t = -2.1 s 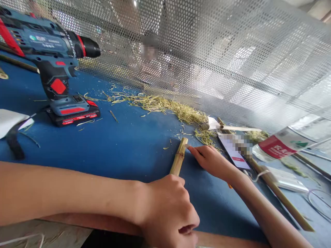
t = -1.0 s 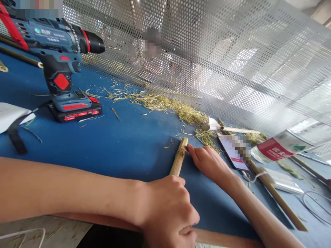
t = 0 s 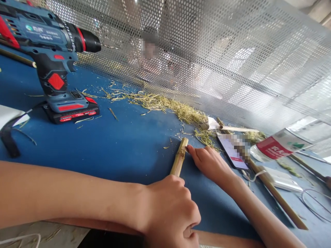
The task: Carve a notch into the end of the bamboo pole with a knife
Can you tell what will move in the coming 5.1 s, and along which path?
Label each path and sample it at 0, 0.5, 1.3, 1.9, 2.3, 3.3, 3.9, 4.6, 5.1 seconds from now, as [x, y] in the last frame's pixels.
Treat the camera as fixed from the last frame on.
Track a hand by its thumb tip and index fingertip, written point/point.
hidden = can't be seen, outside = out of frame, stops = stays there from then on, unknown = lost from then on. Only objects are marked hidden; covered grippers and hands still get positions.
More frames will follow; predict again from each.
left hand: [193, 239]/[177, 233] [194, 238]/[178, 232] [189, 231]/[178, 230] [190, 234]/[178, 231] [191, 234]/[178, 231] [191, 235]/[180, 229] [192, 239]/[179, 230] stops
right hand: [187, 148]/[195, 164] [189, 145]/[198, 162] [189, 147]/[201, 158] [187, 149]/[201, 160] [187, 150]/[203, 161] [188, 154]/[197, 165] [189, 152]/[199, 164] [189, 152]/[197, 164] [189, 155]/[195, 166]

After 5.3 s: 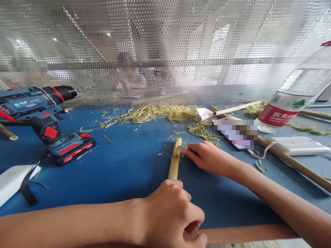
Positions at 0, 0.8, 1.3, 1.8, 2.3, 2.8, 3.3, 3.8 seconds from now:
small knife with yellow handle: [192, 152] [191, 152] [189, 153] [188, 153] [188, 156] [187, 157] [189, 155] [188, 152]
left hand: [203, 242]/[188, 237] [201, 241]/[187, 236] [203, 245]/[187, 236] [202, 246]/[187, 237] [207, 247]/[184, 236] [204, 246]/[183, 236] stops
right hand: [183, 151]/[194, 160] [183, 152]/[192, 160] [181, 155]/[190, 161] [180, 154]/[190, 159] [179, 155]/[189, 164] [183, 160]/[191, 165] [182, 157]/[194, 161] [177, 153]/[186, 159]

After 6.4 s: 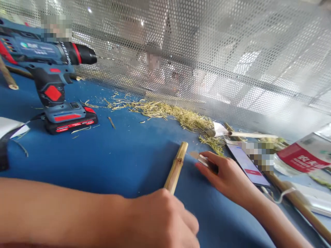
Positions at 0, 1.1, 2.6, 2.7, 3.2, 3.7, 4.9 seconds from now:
pale shaved bamboo pole: [172, 182] [171, 176] [172, 174] [172, 174] [171, 176] [172, 176] [167, 177]
small knife with yellow handle: [209, 164] [205, 173] [203, 170] [203, 171] [199, 171] [198, 168] [201, 169]
left hand: outside [187, 247]/outside outside outside outside outside outside
right hand: [197, 162]/[204, 169] [192, 171]/[189, 172] [191, 167]/[189, 168] [191, 168]/[188, 170] [187, 168]/[187, 171] [188, 164]/[187, 164] [189, 166]/[191, 170]

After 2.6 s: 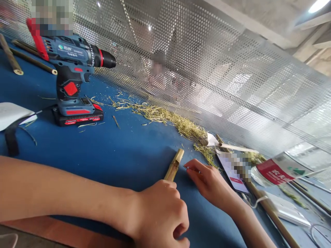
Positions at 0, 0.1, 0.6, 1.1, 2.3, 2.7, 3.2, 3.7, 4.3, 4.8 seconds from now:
small knife with yellow handle: [198, 174] [197, 174] [193, 174] [192, 172] [195, 173] [193, 173] [190, 169] [187, 160] [200, 153] [190, 170]
left hand: [185, 245]/[168, 241] [185, 247]/[167, 242] outside outside/[168, 247] [180, 238]/[162, 241] [181, 246]/[160, 245] outside/[159, 246] outside/[161, 241] [184, 246]/[165, 241] [180, 247]/[163, 245]
right hand: [187, 170]/[185, 171] [187, 171]/[184, 173] [184, 171]/[183, 174] [185, 167]/[183, 168] [186, 169]/[187, 173] [183, 170]/[184, 175] [181, 167]/[181, 168] [181, 157]/[179, 156] [193, 150]/[193, 152] [182, 167]/[183, 170]

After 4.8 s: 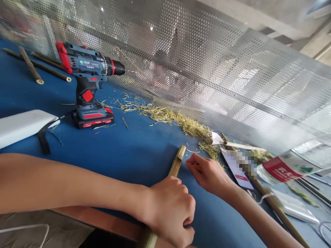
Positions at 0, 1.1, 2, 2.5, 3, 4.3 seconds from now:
small knife with yellow handle: [195, 167] [196, 167] [196, 160] [200, 153] [195, 157] [202, 155]
left hand: [188, 233]/[174, 230] [195, 231]/[177, 228] [192, 243]/[173, 230] [191, 241]/[174, 229] [192, 241]/[174, 228] [186, 227]/[171, 219]
right hand: [188, 164]/[189, 167] [187, 164]/[186, 165] [188, 160]/[188, 163] [191, 152]/[190, 153] [189, 159]/[187, 160] [197, 153]/[196, 155]

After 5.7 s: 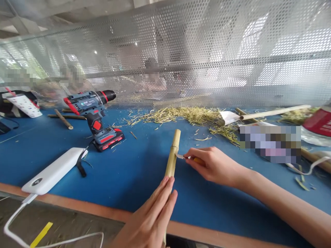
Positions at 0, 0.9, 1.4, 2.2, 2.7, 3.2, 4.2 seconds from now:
pale shaved bamboo pole: [170, 172] [165, 180] [166, 181] [167, 184] [168, 182] [167, 183] [165, 184]
small knife with yellow handle: [195, 160] [190, 178] [192, 180] [186, 177] [191, 163] [188, 154] [198, 146]
left hand: [156, 239]/[184, 195] [166, 234]/[168, 193] unknown
right hand: [188, 160]/[187, 164] [181, 179]/[187, 188] [182, 181]/[184, 190] [179, 171]/[183, 179] [183, 164]/[188, 170] [184, 152]/[188, 156] [196, 149]/[194, 143]

